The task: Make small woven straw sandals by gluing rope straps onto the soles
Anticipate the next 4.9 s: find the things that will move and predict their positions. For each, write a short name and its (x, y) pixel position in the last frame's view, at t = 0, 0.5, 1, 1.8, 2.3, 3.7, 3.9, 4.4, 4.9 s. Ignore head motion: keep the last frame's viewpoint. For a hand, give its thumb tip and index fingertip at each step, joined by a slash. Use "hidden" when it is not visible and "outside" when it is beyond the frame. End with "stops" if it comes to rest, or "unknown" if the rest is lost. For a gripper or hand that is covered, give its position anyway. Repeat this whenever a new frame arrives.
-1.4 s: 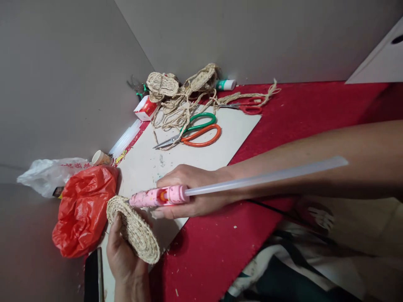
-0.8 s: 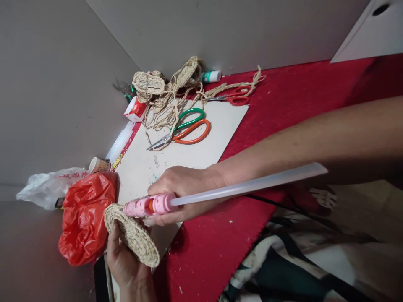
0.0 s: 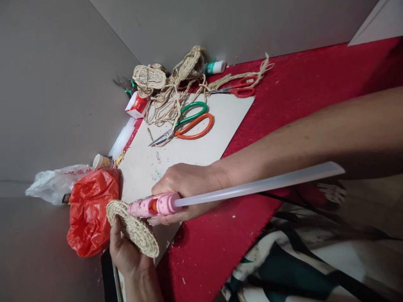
woven straw sole: (133, 228) (130, 228) (124, 230) (139, 233) (147, 232) (152, 230) (154, 230) (151, 231) (156, 227)
pink hot glue gun: (154, 206) (157, 211) (159, 215) (169, 205) stops
left hand: (116, 215)/(121, 205) (114, 217)/(119, 206) (105, 221)/(112, 215) (129, 225)/(128, 212) (145, 218)/(142, 208) (147, 216)/(143, 205) (149, 214)/(145, 204) (145, 216)/(141, 206) (149, 211)/(146, 200)
right hand: (156, 227)/(174, 209) (159, 232)/(175, 214) (169, 224)/(179, 210) (144, 200)/(150, 200) (148, 212)/(151, 208) (157, 214)/(157, 216) (157, 214)/(158, 213) (155, 215)/(158, 215) (160, 216)/(163, 212)

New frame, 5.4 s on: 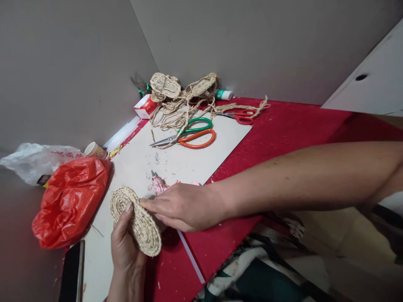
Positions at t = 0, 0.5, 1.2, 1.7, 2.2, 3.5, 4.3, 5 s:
woven straw sole: (136, 221) (143, 222) (155, 225) (141, 197) (128, 209) (132, 210) (137, 209) (124, 212)
right hand: (158, 218)/(139, 207) (166, 245)/(162, 241) (139, 189)/(153, 200) (138, 181)/(153, 191) (146, 197)/(149, 196) (156, 203)/(156, 209) (158, 206)/(164, 210) (150, 194)/(147, 190)

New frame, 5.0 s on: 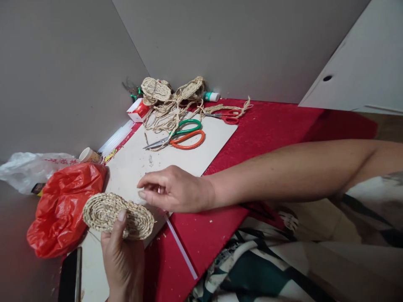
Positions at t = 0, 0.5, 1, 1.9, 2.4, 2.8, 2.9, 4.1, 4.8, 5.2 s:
woven straw sole: (118, 216) (135, 227) (149, 229) (147, 213) (146, 198) (147, 184) (146, 199) (134, 219) stops
left hand: (125, 211)/(119, 200) (126, 223)/(128, 212) (143, 215)/(155, 208) (132, 219)/(160, 210) (123, 206)/(131, 200) (109, 207)/(102, 200) (100, 205)/(93, 202) (83, 210)/(90, 199) (88, 228)/(94, 219) (97, 244)/(111, 215)
right hand: (141, 196)/(140, 193) (129, 187)/(124, 164) (128, 211)/(117, 184) (125, 173)/(115, 198) (134, 157)/(114, 175) (135, 146)/(117, 163) (127, 170)/(122, 190) (86, 221)/(74, 224) (76, 245)/(84, 240) (83, 257)/(97, 250)

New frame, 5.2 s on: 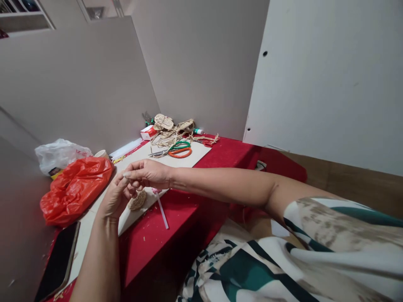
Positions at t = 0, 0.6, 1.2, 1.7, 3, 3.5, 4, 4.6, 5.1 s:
woven straw sole: (137, 200) (137, 200) (137, 200) (137, 200) (137, 200) (137, 200) (137, 200) (137, 194) (121, 185)
left hand: (128, 176)/(132, 174) (124, 170)/(123, 181) (144, 174)/(143, 175) (121, 171)/(124, 181) (152, 180)/(146, 190) (149, 175)/(153, 186) (123, 170)/(118, 180) (121, 183)/(120, 182) unknown
right hand: (122, 177)/(128, 179) (140, 167)/(133, 164) (145, 158)/(138, 157) (149, 158)/(136, 153) (150, 177)/(153, 177) (157, 174)/(159, 182) (156, 203)/(158, 195) (130, 188)/(132, 184) (120, 169)/(126, 165)

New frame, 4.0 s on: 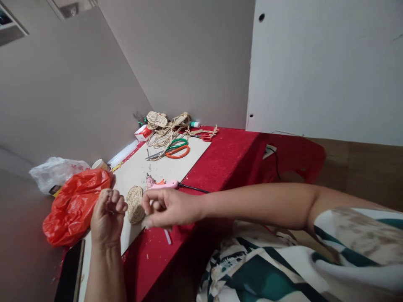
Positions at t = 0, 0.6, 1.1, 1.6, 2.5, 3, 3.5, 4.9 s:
woven straw sole: (135, 205) (134, 208) (117, 200) (98, 199) (104, 194) (127, 171) (140, 162) (145, 171)
left hand: (111, 191)/(109, 202) (119, 197)/(118, 194) unknown
right hand: (148, 230)/(150, 218) (125, 206)/(128, 198) (113, 186)/(120, 177) (78, 190)/(84, 198) (84, 180)/(93, 193) (119, 146)/(116, 164) (138, 144)/(129, 154) (144, 151)/(136, 163)

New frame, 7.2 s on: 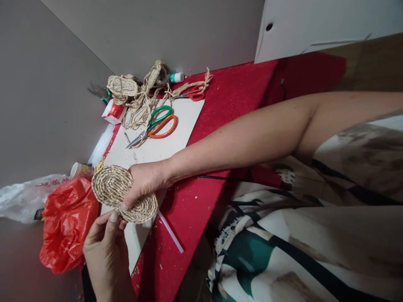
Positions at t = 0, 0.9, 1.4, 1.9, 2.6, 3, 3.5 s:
woven straw sole: hidden (127, 195) (125, 194) (123, 191) (124, 195) (126, 199) (132, 208)
left hand: (116, 213)/(113, 213) (125, 212)/(119, 212) (118, 211)/(116, 212) (105, 217)/(106, 210) (112, 214)/(114, 210) (111, 218)/(108, 216) (120, 224)/(112, 227)

